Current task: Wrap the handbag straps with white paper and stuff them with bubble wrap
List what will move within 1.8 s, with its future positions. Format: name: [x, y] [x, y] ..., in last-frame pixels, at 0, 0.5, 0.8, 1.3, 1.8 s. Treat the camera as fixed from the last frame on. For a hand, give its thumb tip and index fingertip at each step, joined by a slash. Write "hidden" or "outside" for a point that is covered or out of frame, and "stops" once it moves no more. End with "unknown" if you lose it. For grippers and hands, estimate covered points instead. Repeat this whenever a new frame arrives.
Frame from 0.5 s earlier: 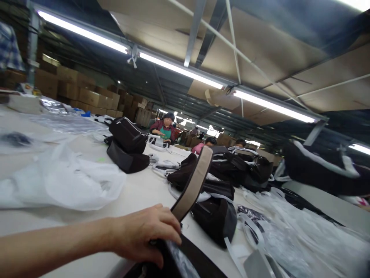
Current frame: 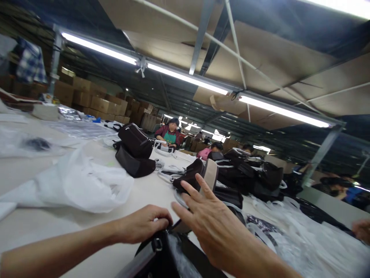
black handbag with straps: [171, 259] [167, 249] [163, 245] [165, 242] [187, 273]
wad of clear bubble wrap: [182, 261] hidden hidden hidden outside
left hand: [168, 227]/[173, 233] [166, 219]/[162, 224] [156, 221]/[152, 225] [172, 186]/[172, 186] [170, 206]/[161, 212]
right hand: [195, 233]/[185, 224] [192, 230]/[193, 246] [184, 233]/[169, 220] [174, 207]/[167, 200] [204, 273]/[227, 277]

